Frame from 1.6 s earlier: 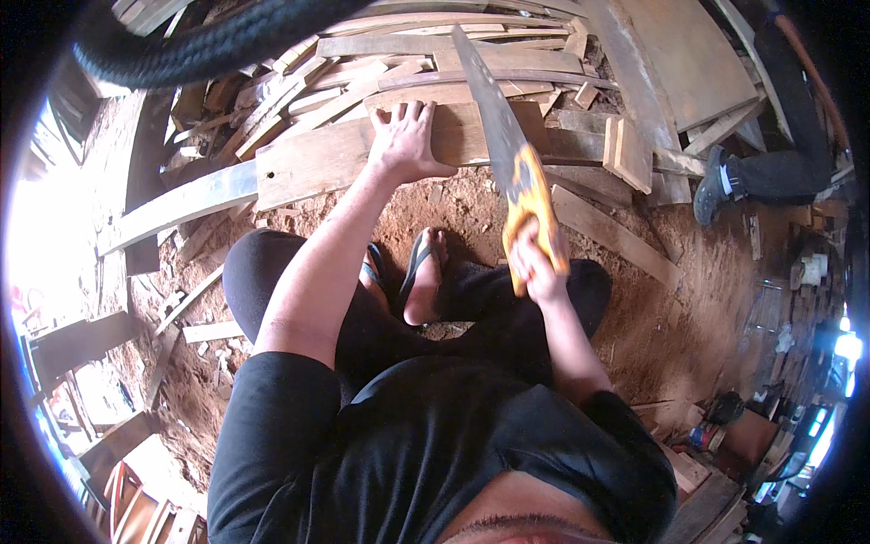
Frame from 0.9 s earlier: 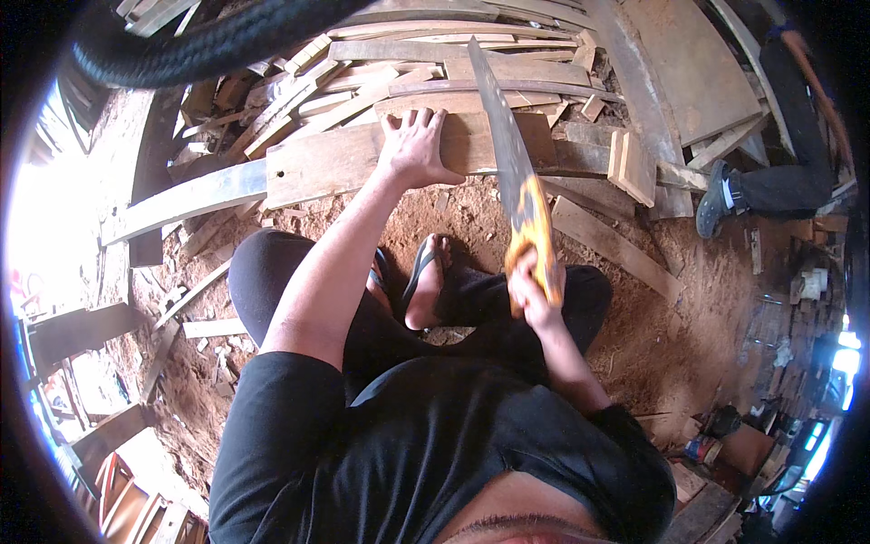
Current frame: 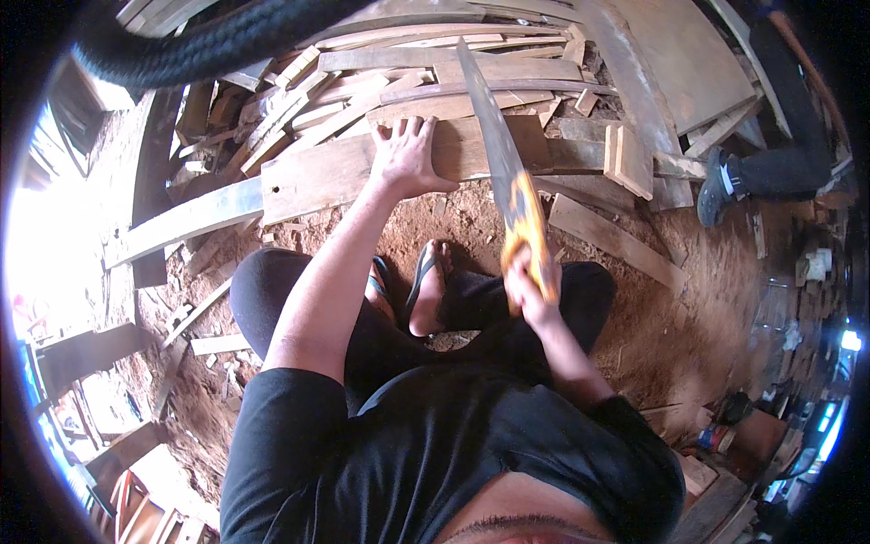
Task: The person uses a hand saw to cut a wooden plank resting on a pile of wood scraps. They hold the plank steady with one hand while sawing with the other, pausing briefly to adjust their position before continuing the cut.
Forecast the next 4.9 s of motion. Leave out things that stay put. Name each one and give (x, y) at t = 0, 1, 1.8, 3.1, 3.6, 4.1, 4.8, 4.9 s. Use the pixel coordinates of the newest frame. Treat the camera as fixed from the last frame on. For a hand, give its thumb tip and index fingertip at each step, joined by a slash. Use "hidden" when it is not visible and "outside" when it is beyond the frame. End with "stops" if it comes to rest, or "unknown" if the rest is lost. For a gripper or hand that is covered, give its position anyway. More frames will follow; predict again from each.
hand saw with yellow handle: (507, 169) (511, 189) (505, 169) (502, 150) (507, 173) (510, 191) (503, 136) (503, 149)
right hand: (510, 274)/(514, 271) (518, 298)/(522, 294) (511, 270)/(517, 271) (507, 245)/(512, 248) (509, 275)/(514, 273) (515, 293)/(519, 293) (513, 226)/(517, 227) (514, 250)/(517, 249)

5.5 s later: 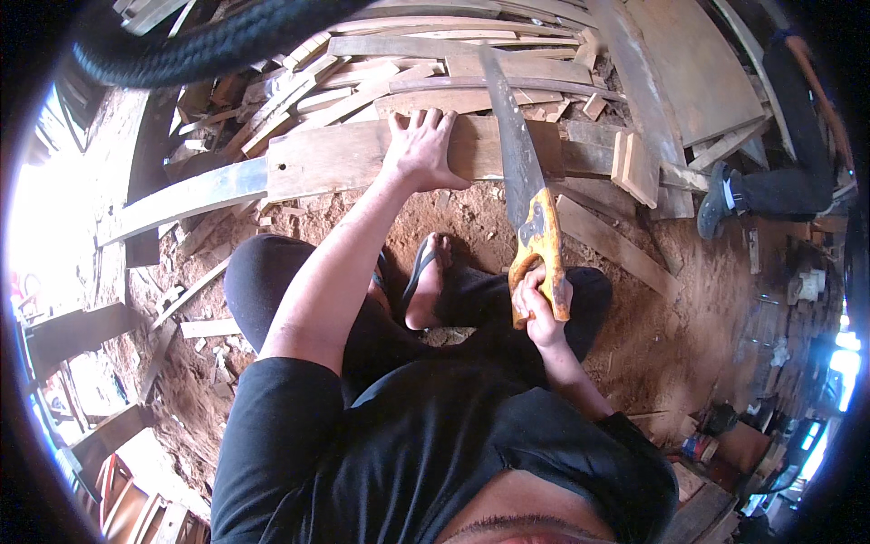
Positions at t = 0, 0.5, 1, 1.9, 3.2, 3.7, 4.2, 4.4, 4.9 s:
hand saw with yellow handle: (525, 182) (521, 170) (519, 165) (520, 192) (632, 213) (618, 214) (656, 219) (628, 207) (612, 205)
wide wooden plank with a hole: (409, 152) (410, 151) (409, 151) (410, 150) (419, 149) (429, 145) stops
left hand: (461, 186)/(447, 110) (461, 182)/(447, 108) (462, 183)/(448, 108) (462, 183)/(448, 106) (455, 185)/(445, 109) (341, 162)/(342, 126) (309, 190)/(328, 179) (391, 219)/(405, 209) outside
right hand: (527, 281)/(529, 281) (527, 265)/(524, 265) (527, 256)/(529, 257) (526, 280)/(526, 278) (536, 270)/(546, 263) (535, 266)/(543, 266) (617, 250)/(600, 248) (605, 250)/(593, 246) (603, 249)/(590, 244)

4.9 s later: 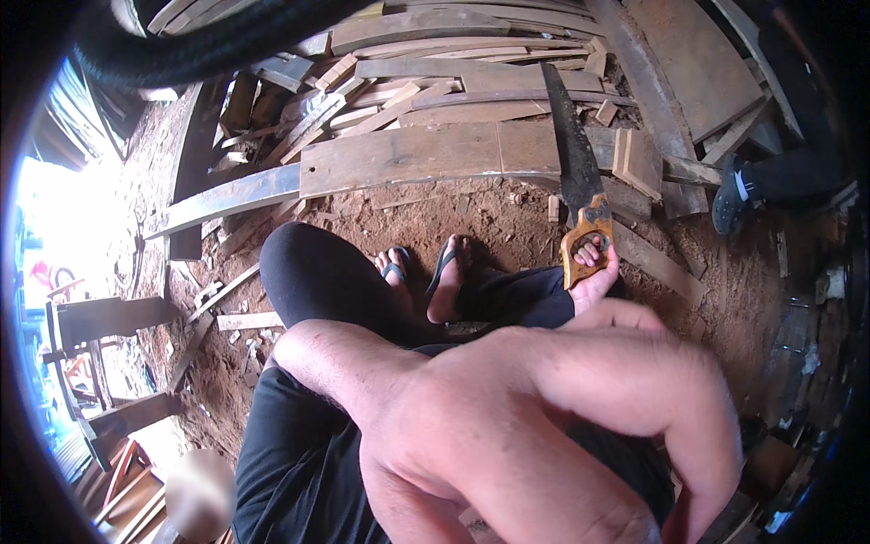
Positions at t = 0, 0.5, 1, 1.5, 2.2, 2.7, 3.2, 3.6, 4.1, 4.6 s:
hand saw with yellow handle: (580, 177) (573, 169) (595, 158) (590, 152) (600, 144) stops
left hand: outside outside/(491, 537) (316, 225)/(308, 216) (324, 227)/(305, 220) (335, 220)/(320, 201) (419, 243)/(418, 199) (403, 177)/(419, 136) (389, 154)/(405, 138) (395, 163)/(391, 149) (404, 175)/(410, 146)
right hand: (613, 244)/(599, 239) (610, 235)/(598, 233) (608, 232)/(595, 229) (607, 214)/(597, 216) (630, 262)/(602, 248) (558, 224)/(544, 224) (526, 165)/(515, 138) (525, 147)/(524, 126) (521, 149)/(522, 132) (531, 166)/(529, 144)

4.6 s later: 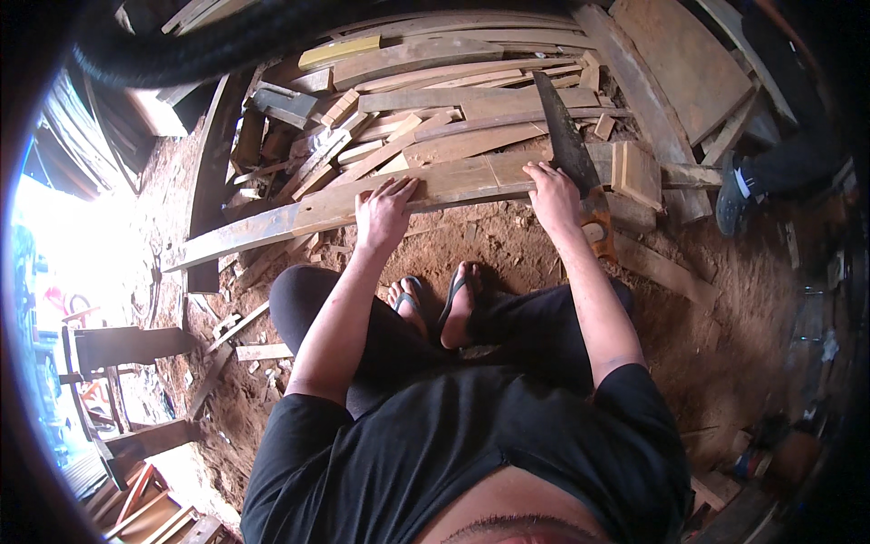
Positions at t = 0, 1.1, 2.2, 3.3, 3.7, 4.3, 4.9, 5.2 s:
hand saw with yellow handle: (575, 163) (575, 163) (575, 163) (583, 165) (535, 163) (521, 161) stops
left hand: (410, 208)/(414, 179) (528, 324)/(539, 257) (339, 275)/(311, 255) (451, 231)/(440, 156) (482, 225)/(464, 151) (479, 220)/(458, 151) (493, 215)/(461, 150) (495, 214)/(470, 148)
right hand: (532, 190)/(528, 169) (512, 240)/(470, 245) (727, 423)/(728, 277) (613, 207)/(610, 216) (547, 231)/(547, 231) (527, 236)/(529, 243) (529, 222)/(534, 226) (527, 232)/(534, 236)

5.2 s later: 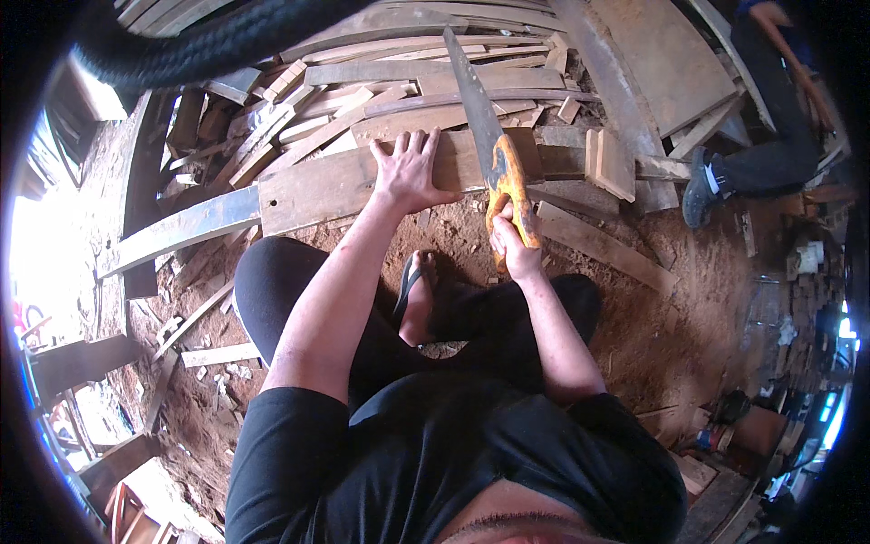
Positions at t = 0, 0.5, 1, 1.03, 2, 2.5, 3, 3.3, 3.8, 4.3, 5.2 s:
hand saw with yellow handle: (491, 139) (489, 141) (499, 167) (499, 171) (499, 172) (488, 136) (500, 161) (494, 152) (491, 135) (493, 141) (497, 142)
right hand: (495, 222)/(502, 227) (500, 218)/(507, 227) (505, 260)/(510, 263) (506, 267)/(511, 269) (499, 281)/(506, 281) (499, 198)/(507, 204) (514, 245)/(521, 254) (501, 245)/(507, 249) (496, 227)/(499, 229) stops

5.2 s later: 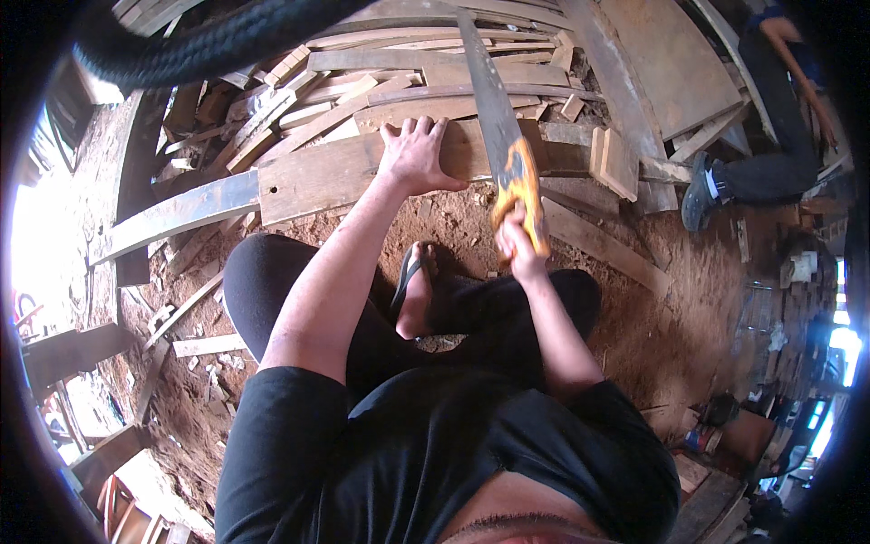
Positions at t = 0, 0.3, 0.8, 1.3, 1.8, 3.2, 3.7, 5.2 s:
hand saw with yellow handle: (504, 136) (507, 179) (498, 129) (509, 173) (499, 125) (508, 161) stops
right hand: (506, 223)/(510, 227) (500, 292)/(506, 291) (509, 195)/(515, 200) (510, 279)/(514, 281) (513, 185)/(519, 191) (523, 247)/(526, 255) (510, 252)/(510, 253) (510, 252)/(507, 253)

